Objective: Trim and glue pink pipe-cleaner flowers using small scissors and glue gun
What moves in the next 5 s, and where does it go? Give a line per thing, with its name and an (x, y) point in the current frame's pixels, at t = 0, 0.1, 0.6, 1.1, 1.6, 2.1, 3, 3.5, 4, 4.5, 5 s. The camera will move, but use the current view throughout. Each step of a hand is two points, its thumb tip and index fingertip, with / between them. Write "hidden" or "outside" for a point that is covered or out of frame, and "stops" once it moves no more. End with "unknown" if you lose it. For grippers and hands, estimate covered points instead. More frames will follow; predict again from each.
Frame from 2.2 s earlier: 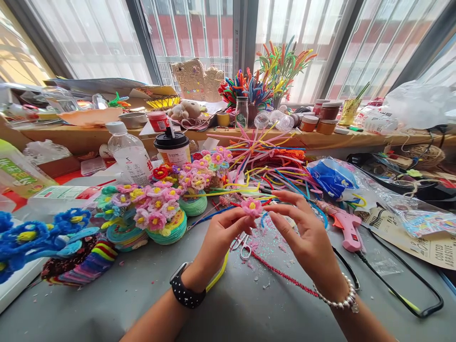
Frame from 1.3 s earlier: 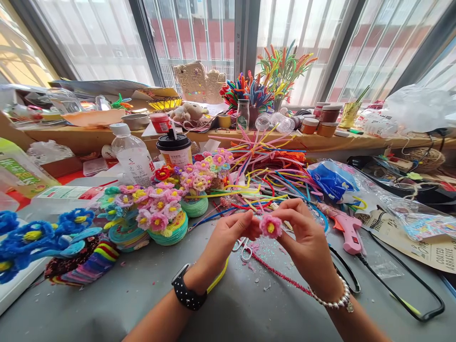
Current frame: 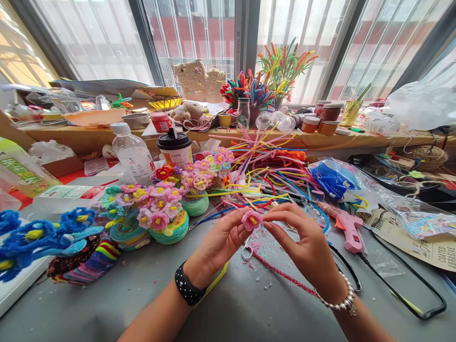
pink pipe-cleaner flower: (252, 220) (252, 220) (255, 223) (254, 226) (257, 236) (266, 241) (244, 213) (233, 203) (222, 196) (232, 200) (234, 201)
cream lighter: hidden hidden hidden hidden hidden hidden (283, 209) (279, 195) (244, 214) (245, 219) (246, 225)
left hand: (247, 213)/(250, 211) (247, 212)/(249, 211) (247, 212)/(247, 208) (246, 212)/(246, 207) (260, 225)/(263, 222) (270, 241)/(271, 239) (241, 208)/(240, 210) (225, 197)/(227, 199) (215, 194)/(214, 191) (225, 198)/(224, 196) (227, 198)/(226, 197)
right hand: (268, 226)/(261, 223) (269, 226)/(262, 224) (271, 223)/(265, 222) (270, 220)/(265, 221) (277, 215)/(275, 216) (273, 222)/(272, 227) (291, 215)/(287, 215) (273, 203)/(269, 201) (250, 199)/(235, 217) unknown

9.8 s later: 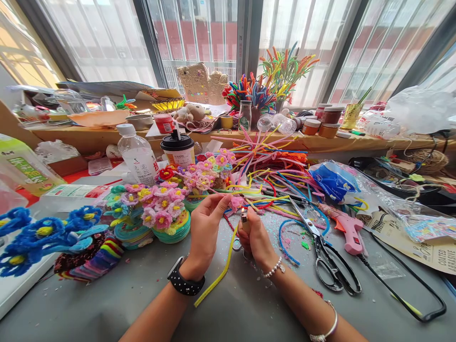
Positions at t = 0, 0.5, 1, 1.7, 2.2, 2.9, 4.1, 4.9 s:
pink pipe-cleaner flower: (237, 202) (237, 203) (236, 201) (238, 208) (245, 213) (247, 194) (246, 211) (240, 210)
cream lighter: (244, 221) (243, 222) (281, 208) (284, 206) (288, 215) hidden (294, 217) (294, 217)
small silver scissors: (237, 245) (237, 245) (237, 245) (237, 245) (237, 245) (237, 245) (237, 245) (244, 234)
red glitter pipe cleaner: hidden hidden (284, 274) (284, 274) (284, 274) (284, 274) (264, 258) (260, 247)
left hand: (231, 199)/(228, 198) (232, 199)/(229, 198) (228, 197)/(229, 198) (235, 202)/(238, 204) (240, 204)/(240, 205) (247, 211)/(254, 202) (252, 229)/(253, 226) (243, 237)/(248, 223)
right hand: (248, 207)/(248, 235) (248, 207)/(249, 235) (300, 193)/(277, 220) (296, 214)/(285, 206) (304, 215)/(293, 209) (269, 211)/(263, 209) (280, 260)/(272, 265) (274, 248)/(272, 253)

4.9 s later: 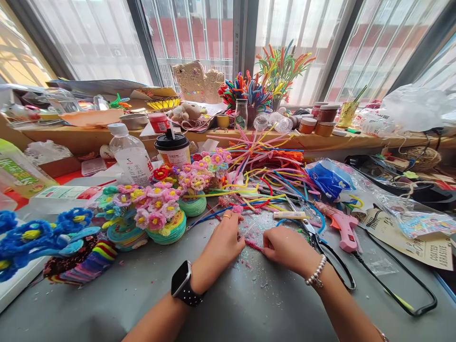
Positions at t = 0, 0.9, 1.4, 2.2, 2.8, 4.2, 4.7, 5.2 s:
pink pipe-cleaner flower: (236, 210) (230, 202) (231, 201) (232, 201) (240, 200) (248, 195) (261, 214) (262, 208)
small silver scissors: (239, 235) (238, 225) (237, 224) (239, 222) (254, 220) (254, 209) (270, 211) (276, 215)
red glitter pipe cleaner: (255, 247) (258, 228) (252, 230) (270, 232) (291, 234) stops
left hand: (238, 237)/(244, 223) (236, 228)/(241, 213) (234, 227)/(239, 212) (236, 227)/(241, 213) (249, 222)/(246, 211) (242, 209)/(240, 204) (260, 227)/(262, 232) (263, 238)/(266, 237)
right hand: (270, 247)/(268, 252) (278, 220)/(270, 214) (266, 233)/(262, 234) (245, 222)/(242, 224) (266, 205)/(262, 210) (264, 205)/(259, 209) (261, 223)/(254, 215) (268, 218)/(260, 220)

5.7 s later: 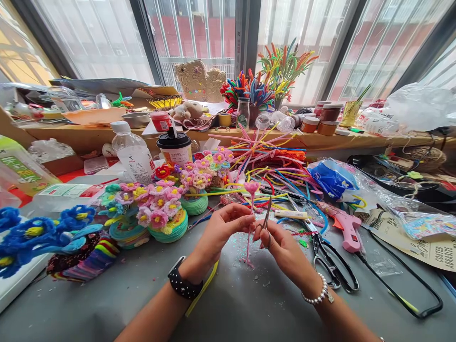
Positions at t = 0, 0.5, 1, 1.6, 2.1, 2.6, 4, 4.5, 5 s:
pink pipe-cleaner flower: (252, 190) (255, 190) (256, 191) (252, 190) (247, 190) (254, 189) (253, 191) (260, 191) (266, 196)
small silver scissors: (266, 220) (258, 228) (257, 232) (255, 230) (255, 229) (255, 229) (257, 227) (259, 228) (263, 228)
left hand: (256, 219)/(252, 217) (256, 219)/(244, 210) (257, 220)/(243, 213) (255, 219)/(241, 214) (254, 217)/(239, 211) (254, 218)/(240, 212) (258, 220)/(243, 214) (255, 218)/(244, 213) (259, 222)/(248, 217)
right hand: (260, 231)/(255, 242) (250, 243)/(253, 251) (251, 245)/(253, 260) (251, 243)/(255, 259) (249, 240)/(255, 260) (253, 244)/(250, 256) (250, 238)/(255, 255) (257, 243)/(252, 253) (260, 242)/(254, 252)

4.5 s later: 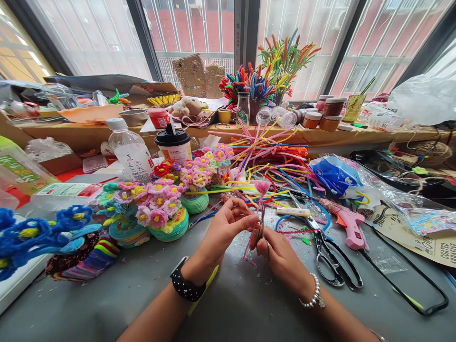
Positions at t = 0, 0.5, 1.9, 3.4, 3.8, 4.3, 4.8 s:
left hand: (258, 217)/(246, 211) (261, 221)/(250, 216) (261, 222)/(251, 214) (263, 222)/(259, 227) (263, 221)/(258, 227) (262, 220)/(257, 222) (262, 221)/(257, 223)

